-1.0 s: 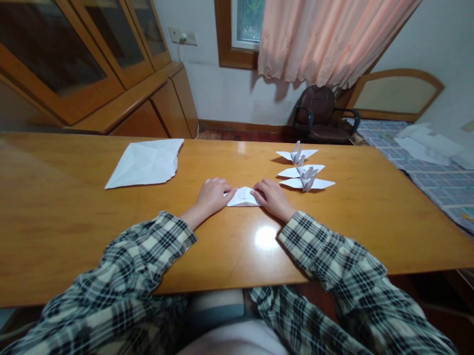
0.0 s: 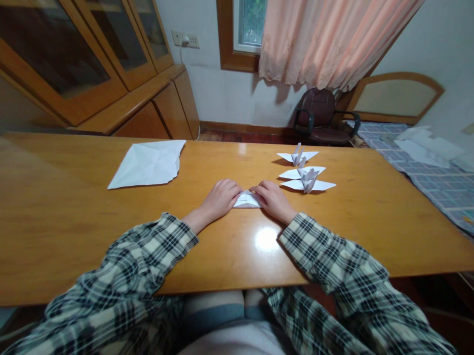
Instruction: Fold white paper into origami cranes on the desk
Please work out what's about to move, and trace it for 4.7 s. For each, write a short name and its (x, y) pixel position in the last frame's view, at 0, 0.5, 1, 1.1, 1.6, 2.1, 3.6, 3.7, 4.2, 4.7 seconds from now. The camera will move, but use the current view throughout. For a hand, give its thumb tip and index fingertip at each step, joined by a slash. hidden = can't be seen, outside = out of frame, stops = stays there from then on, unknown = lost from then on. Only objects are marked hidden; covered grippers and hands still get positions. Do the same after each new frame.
left hand: (241, 196)/(242, 195) (240, 197)/(243, 196) (240, 200)/(247, 198) (238, 202)/(248, 198) (244, 205)/(247, 203) (242, 205)/(246, 201) (235, 206)/(245, 194) stops
right hand: (255, 194)/(249, 192) (256, 196)/(250, 196) (256, 198)/(249, 198) (256, 199)/(249, 198) (255, 203)/(249, 201) (249, 206)/(247, 198) (241, 228)/(243, 195) stops

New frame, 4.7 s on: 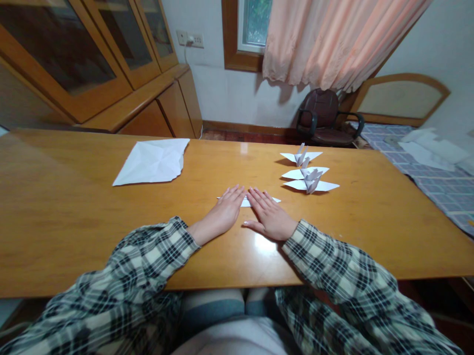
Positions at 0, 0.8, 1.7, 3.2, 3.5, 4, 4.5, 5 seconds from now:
partly folded white paper crane: (247, 202) (250, 200) (248, 201) (254, 175) (254, 173) (252, 176) (250, 176) (254, 175)
left hand: (238, 204)/(248, 192) (238, 205)/(247, 193) (246, 207)/(244, 195) (249, 175)/(249, 185) (252, 174)/(252, 179) (252, 179)/(249, 187) (248, 179)/(248, 186) (251, 184)/(254, 187)

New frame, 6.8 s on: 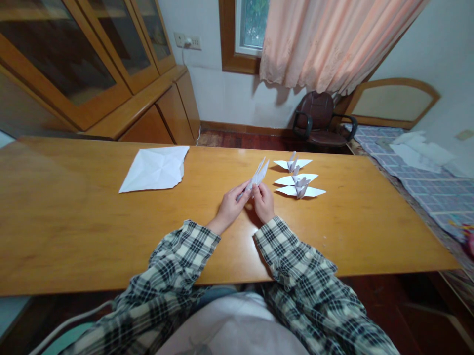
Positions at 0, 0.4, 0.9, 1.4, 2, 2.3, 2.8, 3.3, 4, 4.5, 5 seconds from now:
partly folded white paper crane: (255, 180) (252, 182) (251, 183) (249, 187) (250, 192) (249, 193) (249, 190) (247, 194) (247, 195) (245, 193) (244, 192)
left hand: (249, 191)/(252, 182) (242, 188)/(246, 181) (244, 189)/(243, 190) (245, 188)/(244, 193) (248, 191)/(245, 187) (250, 191)/(251, 188) (249, 190)/(245, 193) (246, 190)/(244, 203) (246, 190)/(245, 203) (244, 188)/(241, 201) (244, 187)/(239, 200)
right hand: (254, 185)/(250, 191) (254, 185)/(253, 196) (254, 185)/(254, 197) (249, 187)/(248, 193) (252, 189)/(246, 190) (252, 189)/(245, 191) (251, 188)/(247, 193) (249, 189)/(246, 196) (249, 190)/(245, 196) (248, 189)/(246, 199) (247, 190)/(244, 200)

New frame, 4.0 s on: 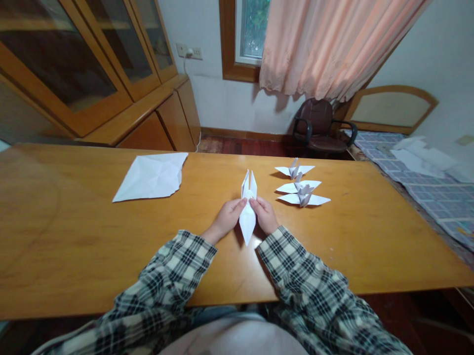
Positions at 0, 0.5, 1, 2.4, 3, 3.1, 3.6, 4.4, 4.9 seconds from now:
partly folded white paper crane: (248, 205) (247, 203) (245, 202) (245, 217) (245, 222) (245, 222) (244, 225) (242, 234) (241, 235)
left hand: (248, 200)/(246, 213) (245, 197)/(242, 211) (245, 197)/(240, 210) (248, 200)/(246, 211) (252, 206)/(248, 215) (252, 205)/(250, 211) (249, 202)/(250, 209) (254, 209)/(250, 218) (255, 211)/(251, 220)
right hand: (250, 199)/(247, 206) (250, 199)/(247, 209) (248, 200)/(245, 210) (250, 199)/(250, 212) (254, 197)/(253, 210) (253, 197)/(252, 210) (252, 198)/(250, 209) (249, 200)/(253, 209) (253, 197)/(257, 209)

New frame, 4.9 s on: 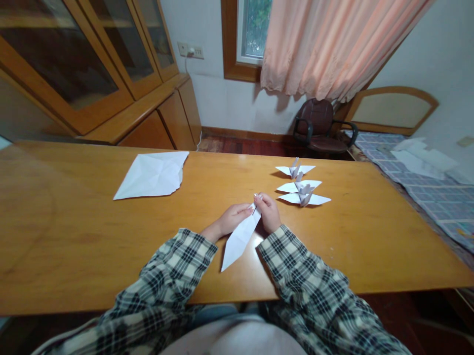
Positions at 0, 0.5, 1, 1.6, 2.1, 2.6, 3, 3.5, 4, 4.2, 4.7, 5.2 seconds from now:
partly folded white paper crane: (241, 234) (242, 234) (244, 229) (244, 220) (248, 212) (246, 209) (247, 203) (249, 199) (245, 188) (246, 188) (243, 180) (252, 178)
left hand: (256, 210)/(252, 219) (257, 212)/(250, 221) (253, 206)/(249, 216) (246, 198)/(243, 209) (251, 203)/(248, 212) (250, 200)/(247, 207) (249, 200)/(245, 209) (249, 198)/(247, 208) (243, 193)/(242, 206) (245, 193)/(243, 207) (242, 192)/(240, 206) (252, 202)/(247, 211)
right hand: (254, 196)/(258, 208) (258, 193)/(261, 207) (255, 193)/(253, 200) (252, 195)/(252, 206) (258, 192)/(258, 204) (252, 196)/(253, 207) (253, 194)/(254, 206) (253, 195)/(256, 208) (249, 197)/(250, 209) (250, 196)/(253, 209) (247, 199)/(249, 212) (254, 194)/(253, 207)

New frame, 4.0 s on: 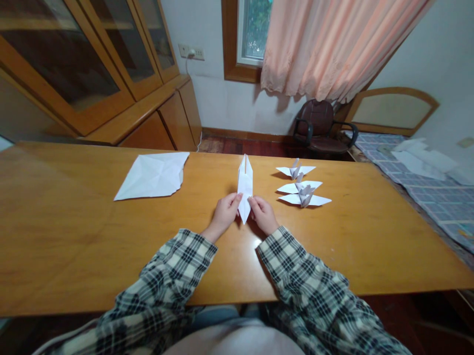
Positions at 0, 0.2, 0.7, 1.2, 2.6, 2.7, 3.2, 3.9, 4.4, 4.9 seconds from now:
partly folded white paper crane: (245, 189) (246, 189) (243, 181) (252, 179) (257, 218) (256, 219) (252, 230) stops
left hand: (243, 194)/(242, 207) (244, 194)/(242, 208) (242, 193)/(240, 207) (252, 203)/(247, 212) (257, 215)/(251, 221) (257, 212)/(250, 221) (245, 198)/(247, 196) (245, 201)/(246, 198) stops
right hand: (249, 198)/(250, 210) (250, 197)/(253, 209) (247, 200)/(249, 213) (254, 195)/(253, 208) (260, 191)/(256, 195) (258, 191)/(255, 196) (245, 202)/(240, 210) stops

